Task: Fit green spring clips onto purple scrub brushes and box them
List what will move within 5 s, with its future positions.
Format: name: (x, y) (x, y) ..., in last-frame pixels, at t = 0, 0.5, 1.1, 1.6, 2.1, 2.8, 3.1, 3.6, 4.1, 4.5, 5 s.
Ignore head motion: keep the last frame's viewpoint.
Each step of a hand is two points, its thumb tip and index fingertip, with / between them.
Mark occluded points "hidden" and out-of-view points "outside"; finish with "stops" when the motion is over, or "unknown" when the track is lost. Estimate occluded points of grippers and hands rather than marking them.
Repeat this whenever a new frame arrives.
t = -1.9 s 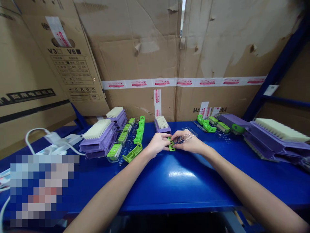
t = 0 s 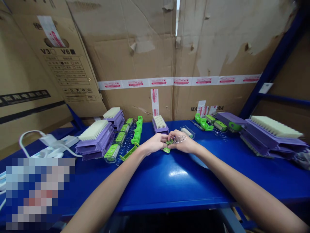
metal coil spring: (177, 139) (177, 139) (173, 141) (174, 150) (174, 149) (171, 147) (169, 147) (172, 137) (170, 134) (177, 138) (178, 138)
left hand: (168, 149)/(176, 143) (173, 150)/(177, 143) (170, 150)/(176, 143) (170, 151)/(176, 143) (170, 150)/(176, 143) (174, 146)/(174, 137) (172, 146)/(173, 137) (174, 150)/(173, 139) (175, 147)/(176, 139) (172, 147)/(175, 134) (175, 145)/(175, 137)

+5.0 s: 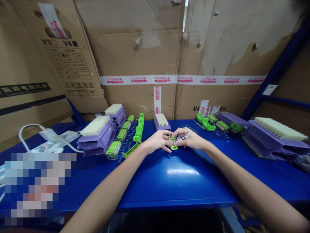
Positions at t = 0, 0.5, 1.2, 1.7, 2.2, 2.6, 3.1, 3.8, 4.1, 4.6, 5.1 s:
metal coil spring: (181, 137) (180, 146) (181, 139) (181, 138) (175, 148) (180, 144) (180, 142) (171, 139) (174, 141) (177, 142) (170, 139)
left hand: (178, 143)/(177, 136) (173, 151)/(176, 145) (173, 148)/(177, 141) (170, 147)/(177, 140) (168, 148)/(175, 140) (169, 148)/(175, 140) (174, 147)/(174, 142) (173, 143)/(172, 138) (173, 141)/(172, 136) (170, 144)/(175, 140) (171, 141)/(174, 137)
right hand: (173, 145)/(172, 139) (172, 151)/(168, 146) (172, 146)/(171, 142) (171, 143)/(174, 141) (170, 144)/(174, 142) (170, 144)/(174, 140) (170, 145)/(174, 141) (170, 144)/(173, 137) (169, 143)/(172, 137) (168, 143)/(169, 135) (170, 143)/(166, 132)

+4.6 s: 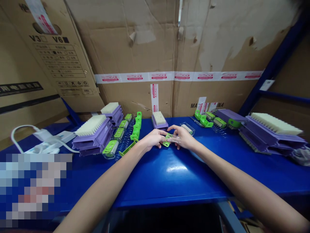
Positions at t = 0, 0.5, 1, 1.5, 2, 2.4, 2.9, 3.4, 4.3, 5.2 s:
green plastic clip: (167, 140) (167, 137) (166, 137) (168, 134) (167, 134) (168, 135) (168, 134) (167, 129) (188, 116) (191, 118)
metal coil spring: (175, 139) (168, 137) (171, 134) (177, 126) (180, 127) (182, 128) (181, 126) (170, 113) (175, 109) (177, 119)
left hand: (167, 142)/(173, 138) (169, 139)/(171, 135) (167, 138)/(170, 132) (169, 131)/(169, 126) (169, 128)/(171, 126) (170, 127)/(171, 126) (170, 125)/(171, 125) (165, 125)/(164, 127) (163, 136)/(162, 130) (162, 131)/(162, 130)
right hand: (166, 140)/(167, 133) (167, 141)/(164, 129) (167, 138)/(163, 131) (169, 130)/(168, 126) (169, 133)/(173, 128) (168, 133)/(173, 129) (167, 131)/(173, 127) (168, 130)/(168, 123) (184, 117)/(190, 106) (188, 118)/(187, 106)

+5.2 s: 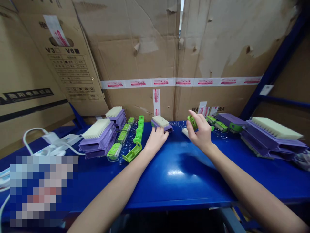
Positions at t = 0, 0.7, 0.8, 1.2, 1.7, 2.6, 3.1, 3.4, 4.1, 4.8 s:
green plastic clip: (192, 122) (182, 129) (176, 129) (174, 129) (173, 129) (171, 131) stops
metal coil spring: (178, 124) (173, 128) (170, 127) hidden hidden hidden hidden hidden hidden hidden
purple scrub brush: (162, 125) (165, 123) (165, 123) (170, 125) stops
left hand: (163, 135)/(164, 134) (161, 131)/(165, 129) (161, 131)/(166, 128) (167, 131)/(170, 128) (168, 133)/(168, 124) (165, 134)/(168, 127) stops
right hand: (189, 123)/(188, 111) (182, 131)/(175, 121) (180, 132)/(172, 123) (174, 134)/(171, 121) (176, 132)/(171, 124) (175, 133)/(172, 129) stops

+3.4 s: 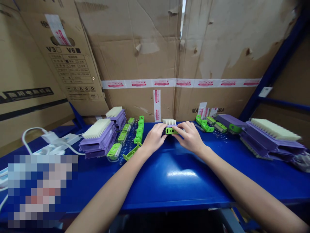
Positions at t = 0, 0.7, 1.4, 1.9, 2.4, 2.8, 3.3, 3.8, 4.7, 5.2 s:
small white roller with green end: hidden hidden hidden hidden hidden hidden hidden (185, 132) (190, 128) (182, 130)
right hand: (174, 133)/(172, 128) (175, 133)/(172, 128) (174, 134)/(172, 128) (174, 133)/(170, 128) (171, 133)/(169, 126) (173, 130)/(171, 119) (180, 125)/(180, 116) (187, 135)/(184, 129) (182, 127)/(183, 124) (186, 128)/(184, 115)

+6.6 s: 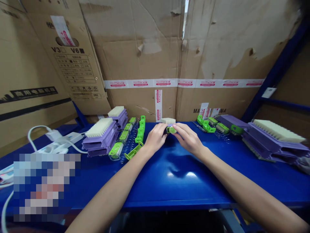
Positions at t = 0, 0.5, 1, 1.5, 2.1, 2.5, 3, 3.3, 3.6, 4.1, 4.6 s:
green plastic clip: (170, 129) hidden hidden hidden hidden hidden (164, 123) (175, 120) (175, 121) (177, 121) (182, 125)
purple scrub brush: (168, 124) (168, 124) (168, 124) (169, 124) (169, 124) (168, 123) (166, 124) (167, 127) (167, 127) (171, 128) (172, 130)
small white roller with green end: (173, 131) (173, 130) (170, 132) (169, 131) (168, 131) (170, 131) (177, 124) (175, 128) (174, 130) (162, 123) (154, 124)
left hand: (165, 134)/(170, 127) (167, 133)/(169, 127) (165, 133)/(169, 126) (167, 134)/(169, 129) (165, 133)/(169, 126) (165, 132)/(168, 125) (167, 129)/(161, 128) (166, 137)/(161, 135) (164, 135)/(159, 121) (163, 128)/(162, 124) (159, 124)/(158, 123)
right hand: (176, 135)/(171, 127) (176, 135)/(170, 127) (175, 136)/(168, 131) (173, 134)/(165, 127) (173, 136)/(166, 128) (173, 133)/(167, 126) (176, 130)/(177, 117) (173, 131)/(177, 115) (173, 132)/(175, 118) (176, 127)/(180, 114) (179, 128)/(182, 120)

